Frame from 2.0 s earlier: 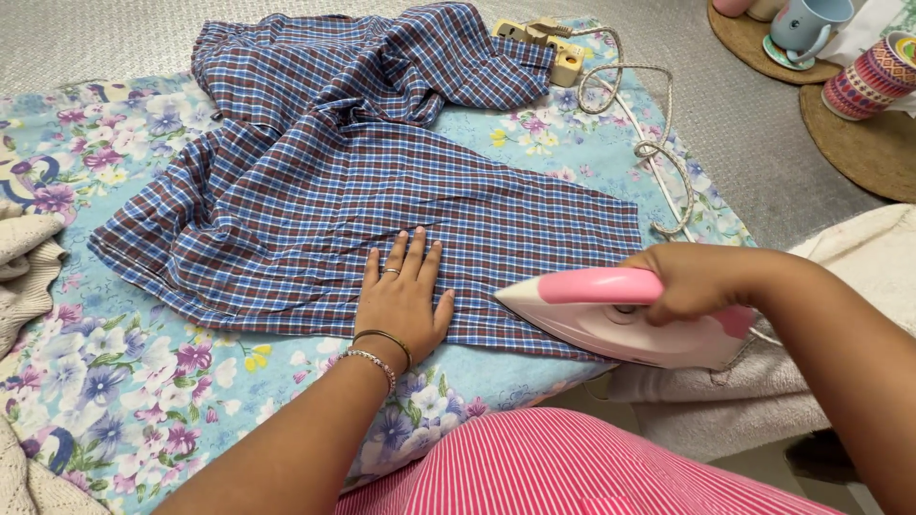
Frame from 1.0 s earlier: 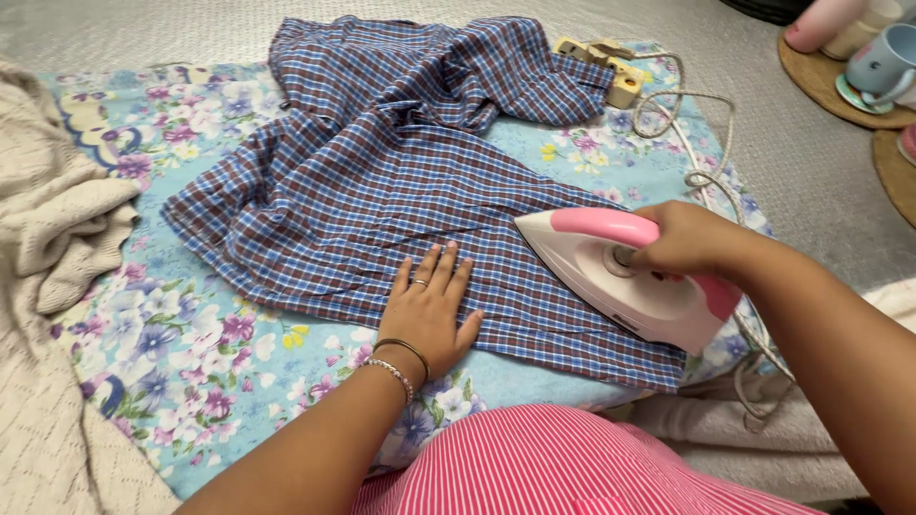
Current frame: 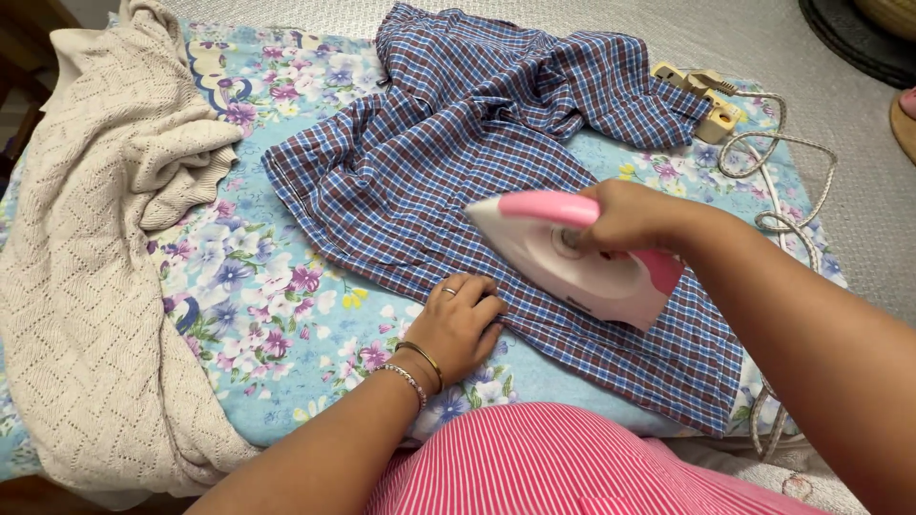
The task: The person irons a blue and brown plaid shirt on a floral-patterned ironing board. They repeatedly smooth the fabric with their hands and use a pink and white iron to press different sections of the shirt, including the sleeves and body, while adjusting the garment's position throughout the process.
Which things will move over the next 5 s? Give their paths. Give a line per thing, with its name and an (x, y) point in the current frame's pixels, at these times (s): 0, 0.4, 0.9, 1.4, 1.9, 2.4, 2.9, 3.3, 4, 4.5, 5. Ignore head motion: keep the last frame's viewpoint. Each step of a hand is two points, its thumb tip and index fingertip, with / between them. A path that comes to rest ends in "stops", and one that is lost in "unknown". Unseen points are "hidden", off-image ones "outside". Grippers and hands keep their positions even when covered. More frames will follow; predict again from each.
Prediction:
pink and white iron: (575, 257) (521, 260) (509, 257) (508, 275) (505, 298) (568, 254) (588, 246) (590, 223) (607, 231) (567, 265) (639, 298)
blue and brown plaid garment: (479, 193) (473, 181) (479, 172) (479, 174) (484, 178) (478, 173) (471, 176) (473, 176) stops
left hand: (498, 327)/(502, 308) (495, 329)/(500, 318) (484, 329)/(495, 318) (450, 302)/(447, 293) (385, 249)/(356, 226) (377, 255)/(366, 244) (392, 266)/(367, 244) stops
right hand: (570, 253)/(567, 235) (525, 251)/(521, 226) (514, 252)/(509, 231) (515, 271)/(513, 254) (521, 296)/(502, 271) (572, 241)/(577, 225) (593, 231)/(600, 215) (595, 209)/(604, 202) (608, 220)/(618, 214) (557, 263)/(565, 256) (629, 288)/(635, 272)

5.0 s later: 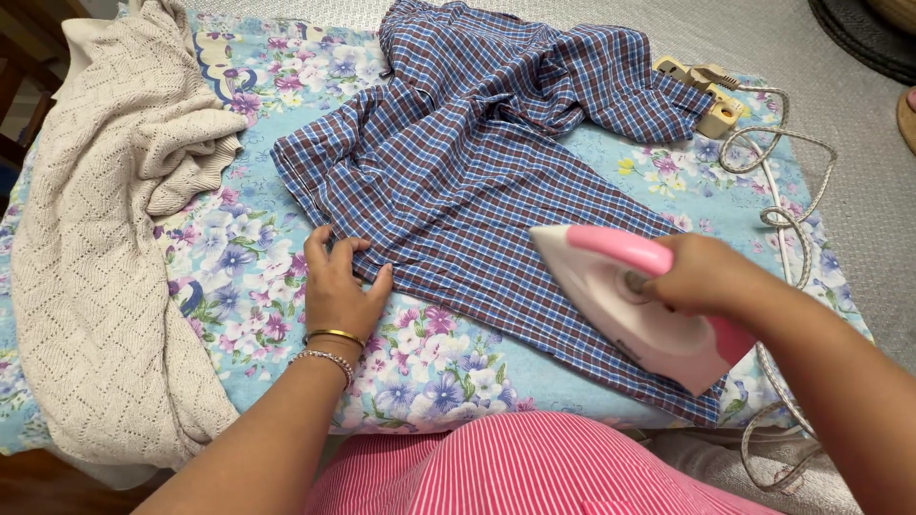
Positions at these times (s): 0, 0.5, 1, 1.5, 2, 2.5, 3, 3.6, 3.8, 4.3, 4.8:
pink and white iron: (641, 303) (706, 265) (739, 192) (759, 147) (766, 140) stops
blue and brown plaid garment: (479, 172) (486, 175) (486, 177) (488, 181) (486, 176) (505, 185) (548, 230) (501, 234) (501, 237) (482, 230) (465, 203)
left hand: (388, 267)/(363, 245) (387, 269)/(361, 245) (385, 271)/(359, 245) (384, 271)/(359, 247) (372, 249)/(334, 236) (323, 178)/(329, 175) (397, 246)/(409, 246) (283, 241)/(255, 226) (292, 255)/(258, 229) (293, 239)/(271, 238) (290, 260)/(280, 252)
right hand: (632, 291)/(639, 275) (710, 251)/(722, 246) (764, 185)/(762, 165) (745, 186)/(790, 133) (680, 246)/(730, 230) (745, 231)/(725, 218) (828, 359)/(824, 344) (771, 391)/(722, 353) (737, 387)/(729, 354) (523, 199)/(506, 183) (389, 153)/(350, 124)

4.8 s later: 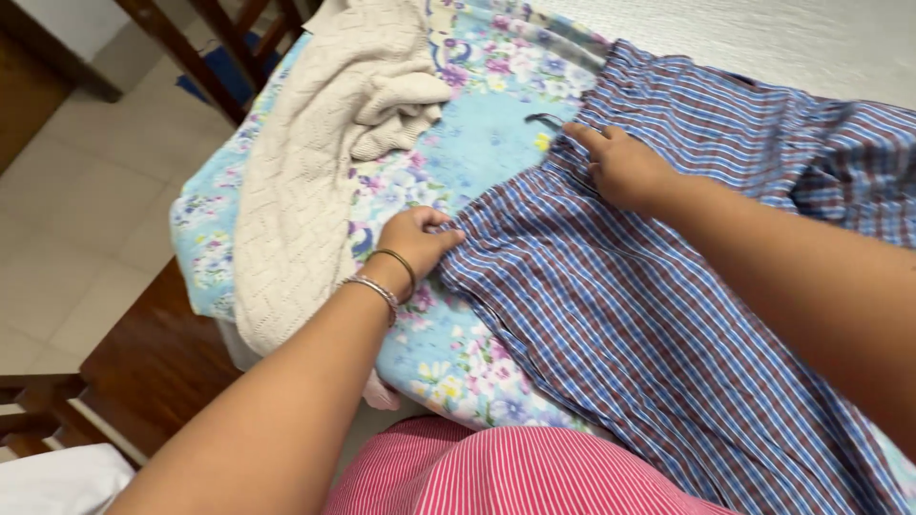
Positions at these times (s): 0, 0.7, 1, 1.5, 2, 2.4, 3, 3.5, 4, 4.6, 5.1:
pink and white iron: outside outside outside outside outside outside (789, 382) (709, 324) (665, 349) (618, 341) (573, 322)
blue and brown plaid garment: (658, 250) (645, 211) (660, 225) (663, 257) (675, 261) (678, 246) (673, 228) (672, 203) (673, 216) (673, 211) (665, 196)
left hand: (462, 238)/(453, 227) (455, 188)/(440, 183) (463, 203)/(417, 183) (449, 226)/(401, 201) (454, 229)/(435, 234) (460, 248)/(456, 241) (456, 249)/(458, 235) (454, 249)/(455, 231) (452, 242)/(449, 229) (437, 235)/(434, 226) (456, 244)/(447, 221)
right hand: (595, 170)/(567, 128) (588, 131)/(622, 64) (537, 280)/(547, 226) (695, 373)/(720, 321) outside outside (742, 338)/(751, 329) (677, 288)/(692, 275) (627, 314)/(640, 297) (594, 316)/(602, 295) (558, 311)/(561, 282)

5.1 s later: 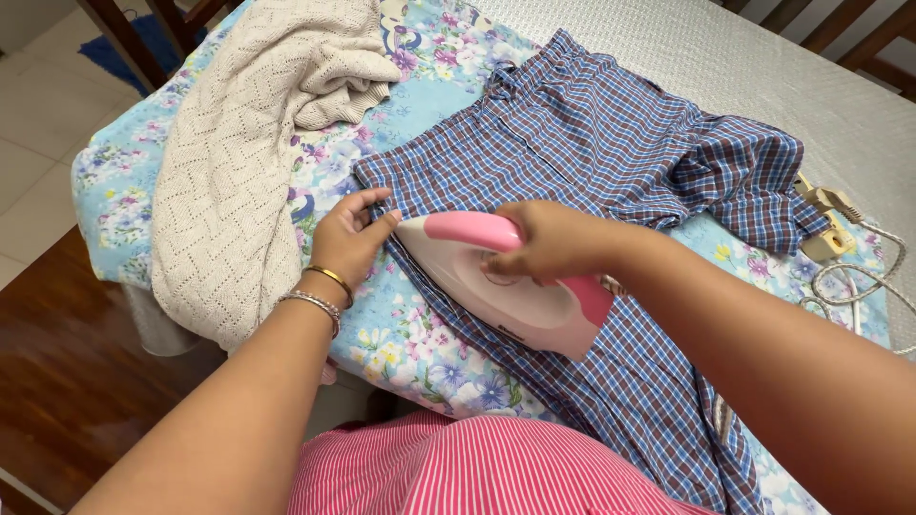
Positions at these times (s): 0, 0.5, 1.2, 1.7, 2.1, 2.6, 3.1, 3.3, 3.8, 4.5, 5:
pink and white iron: (504, 278) (525, 251) (552, 208) (518, 235) (490, 213) (481, 255) (541, 276) (592, 265) (570, 202) (556, 213) (536, 226)
blue and brown plaid garment: (587, 183) (594, 171) (597, 129) (576, 147) (593, 148) (583, 166) (595, 181) (591, 169) (617, 120) (621, 137) (600, 147)
left hand: (398, 216)/(389, 196) (407, 234)/(383, 193) (405, 230)/(381, 188) (403, 230)/(380, 184) (399, 230)/(370, 179) (382, 219)/(367, 179) (423, 213)/(431, 167) (470, 238)/(457, 182) (482, 248)/(454, 191) (480, 250)/(457, 195) (477, 243)/(439, 176)
right hand: (491, 274)/(495, 252) (515, 229)/(525, 212) (551, 186)/(564, 176) (516, 222)/(522, 211) (483, 199)/(489, 184) (477, 244)/(481, 226) (533, 262)/(544, 244) (583, 247)/(595, 230) (564, 183)/(577, 172) (548, 201)/(561, 185) (527, 216)/(529, 204)

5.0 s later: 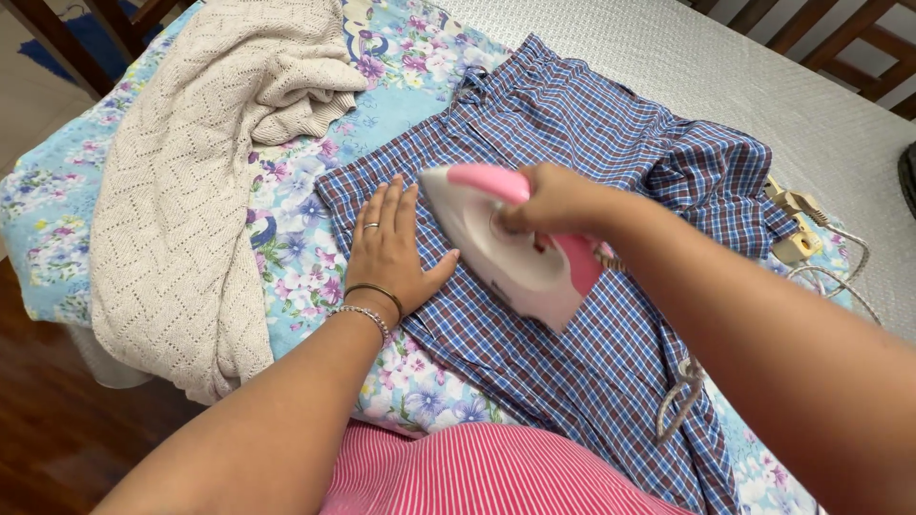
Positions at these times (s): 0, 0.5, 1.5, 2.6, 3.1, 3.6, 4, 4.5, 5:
pink and white iron: (511, 243) (550, 260) (493, 267) (691, 384) (703, 438) (746, 445) outside outside (882, 325)
blue and brown plaid garment: (572, 154) (563, 165) (565, 170) (558, 252) (547, 245) (583, 243) (578, 239) (578, 249) (572, 256)
left hand: (451, 254)/(409, 185) (448, 249)/(424, 215) (421, 226)/(386, 165) (457, 256)/(443, 208) (494, 265)/(486, 212) (562, 322)/(561, 266) (558, 319)/(558, 264) (554, 321)/(554, 267) (519, 356)/(526, 285)
right hand: (501, 228)/(503, 213) (544, 244)/(554, 223) (492, 253)/(492, 230) (674, 359)/(688, 347) (669, 412)/(680, 396) (708, 420)/(713, 402) (726, 477)/(737, 467) (902, 395)/outside (790, 354)/(841, 331)

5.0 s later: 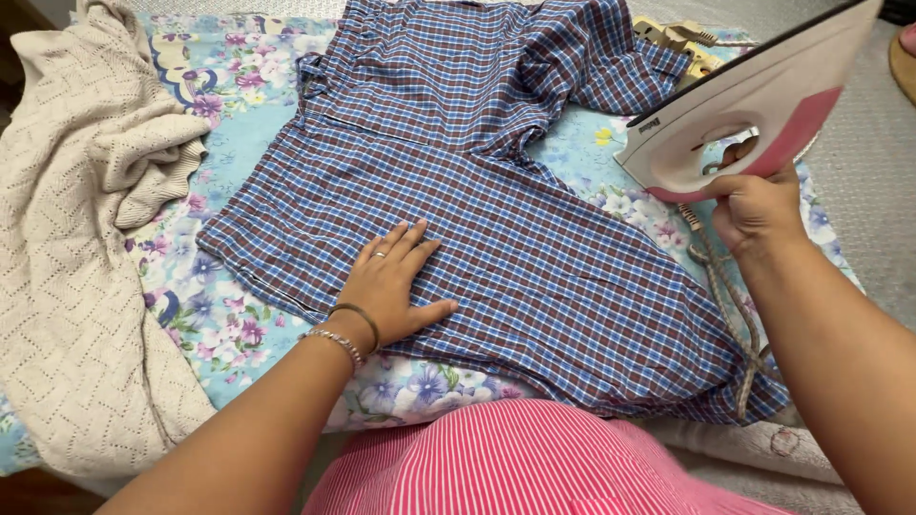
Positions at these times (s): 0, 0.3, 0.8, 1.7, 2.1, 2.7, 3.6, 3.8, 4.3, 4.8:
pink and white iron: (744, 114) (723, 123) stops
blue and brown plaid garment: (458, 193) (458, 193) (460, 198) (463, 132) (457, 143) (424, 124) (241, 298) (215, 308) (214, 312) (412, 296)
left hand: (456, 308)/(437, 240) (433, 368)/(433, 262) (359, 281)/(367, 253) (341, 134)/(303, 96) (282, 178)/(272, 150) (62, 26)/(83, 12) outside outside outside (67, 188)/(97, 177)
right hand: (705, 181)/(739, 136) (701, 214)/(750, 187) (655, 276)/(659, 257) (688, 266)/(681, 237) (773, 248)/(776, 225) (743, 222)/(741, 204) (548, 271)/(530, 264) (487, 252)/(451, 245) (482, 165)/(441, 147) (727, 179)/(734, 195)

